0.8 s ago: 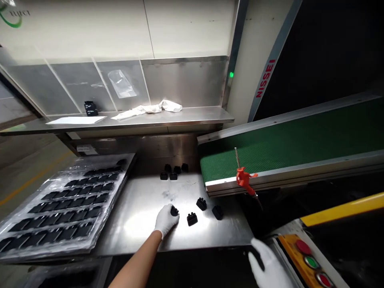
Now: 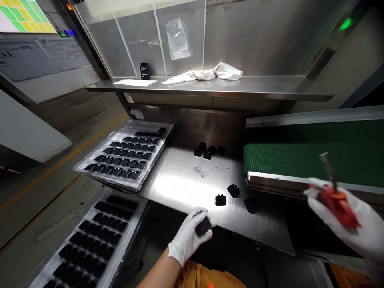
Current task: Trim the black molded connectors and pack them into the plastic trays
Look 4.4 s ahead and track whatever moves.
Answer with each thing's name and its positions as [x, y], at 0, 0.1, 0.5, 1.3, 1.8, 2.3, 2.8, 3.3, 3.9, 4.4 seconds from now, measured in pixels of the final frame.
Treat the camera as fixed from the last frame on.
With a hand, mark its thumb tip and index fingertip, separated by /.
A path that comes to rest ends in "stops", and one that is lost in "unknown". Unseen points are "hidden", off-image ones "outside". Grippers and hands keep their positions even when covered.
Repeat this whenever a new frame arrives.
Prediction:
black molded connector: [203, 226] [202, 235] [202, 258] [200, 259] [199, 260] [198, 257] [206, 256] [201, 248] [201, 249] [209, 262]
red air gun with metal nozzle: [337, 205] [318, 223] [253, 284] outside outside [244, 282] [247, 275] [245, 273] [245, 279] [248, 277]
left hand: [205, 212]/[205, 213] [208, 226]/[205, 225] [208, 246]/[206, 244] [213, 272]/[210, 268] [209, 257]/[204, 250] [204, 249]/[202, 245] [201, 267]/[213, 253] [206, 261]/[208, 247] [209, 253]/[205, 246] [206, 271]/[213, 251]

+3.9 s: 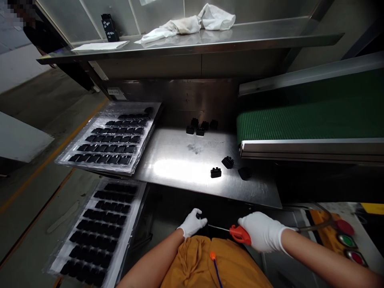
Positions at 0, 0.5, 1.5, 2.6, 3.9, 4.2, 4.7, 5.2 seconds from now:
black molded connector: [200, 218] [207, 227] [197, 212] [193, 207] [183, 222] [181, 222] [179, 211] [179, 203]
red air gun with metal nozzle: [239, 234] [242, 232] [233, 228] [240, 231] [246, 237] [245, 237] stops
left hand: [207, 220]/[203, 215] [205, 233]/[210, 217] [198, 199]/[200, 204] [199, 216]/[196, 199] [154, 196]/[190, 190] [152, 197]/[188, 188] [197, 232]/[185, 185] [177, 194]/[186, 201]
right hand: [256, 241]/[248, 235] [263, 243]/[251, 234] [235, 235]/[234, 222] [245, 235]/[242, 228] [251, 235]/[229, 216] [249, 236]/[227, 216] [247, 233]/[228, 214] [248, 232]/[229, 212]

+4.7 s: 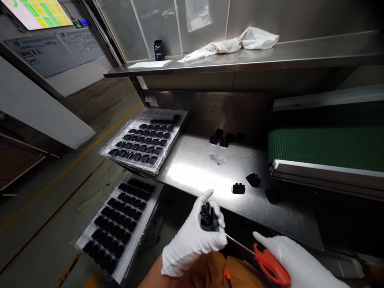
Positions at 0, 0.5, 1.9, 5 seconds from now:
black molded connector: [208, 218] [207, 210] [196, 211] [159, 113]
red air gun with metal nozzle: [271, 266] [271, 264] [278, 272] hidden
left hand: [230, 244]/[213, 194] [207, 201]/[214, 210] [189, 193]/[198, 198] [165, 116]/[160, 114]
right hand: [276, 265]/[252, 236] [277, 264]/[253, 234] [281, 272]/[258, 240] unknown

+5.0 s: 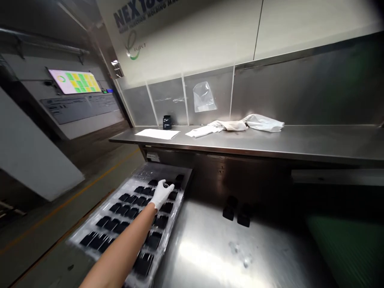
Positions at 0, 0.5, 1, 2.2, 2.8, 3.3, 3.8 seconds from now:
black molded connector: [166, 185] hidden hidden [181, 182] stops

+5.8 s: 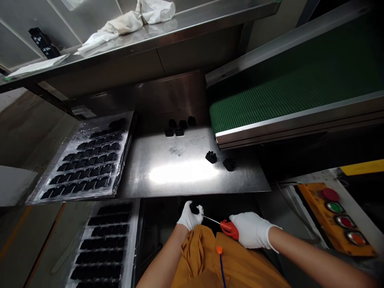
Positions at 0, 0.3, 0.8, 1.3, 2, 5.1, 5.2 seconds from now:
black molded connector: [194, 209] [192, 209] [192, 214] [190, 214] [181, 224] [184, 204] [184, 203]
red air gun with metal nozzle: [229, 230] [230, 230] [232, 235] [249, 236] [244, 239] hidden hidden
left hand: [193, 200]/[196, 203] [193, 203]/[193, 202] [192, 203]/[192, 202] [182, 198]/[192, 201] [199, 238]/[191, 213] [195, 209]/[184, 191] [191, 205]/[184, 191]
right hand: [241, 240]/[236, 232] [242, 241]/[237, 231] [243, 244]/[237, 236] [251, 238]/[235, 215] [244, 241]/[229, 218] unknown

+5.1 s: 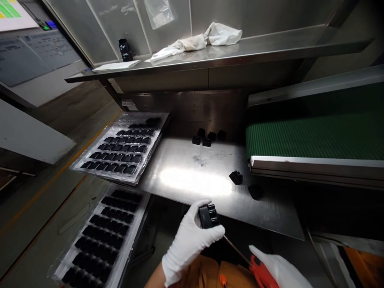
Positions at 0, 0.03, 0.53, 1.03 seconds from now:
black molded connector: [209, 216] [209, 215] [210, 220] [199, 218]
left hand: [222, 226]/[210, 203] [219, 221]/[210, 203] [206, 211]/[215, 215] [202, 216]/[200, 206]

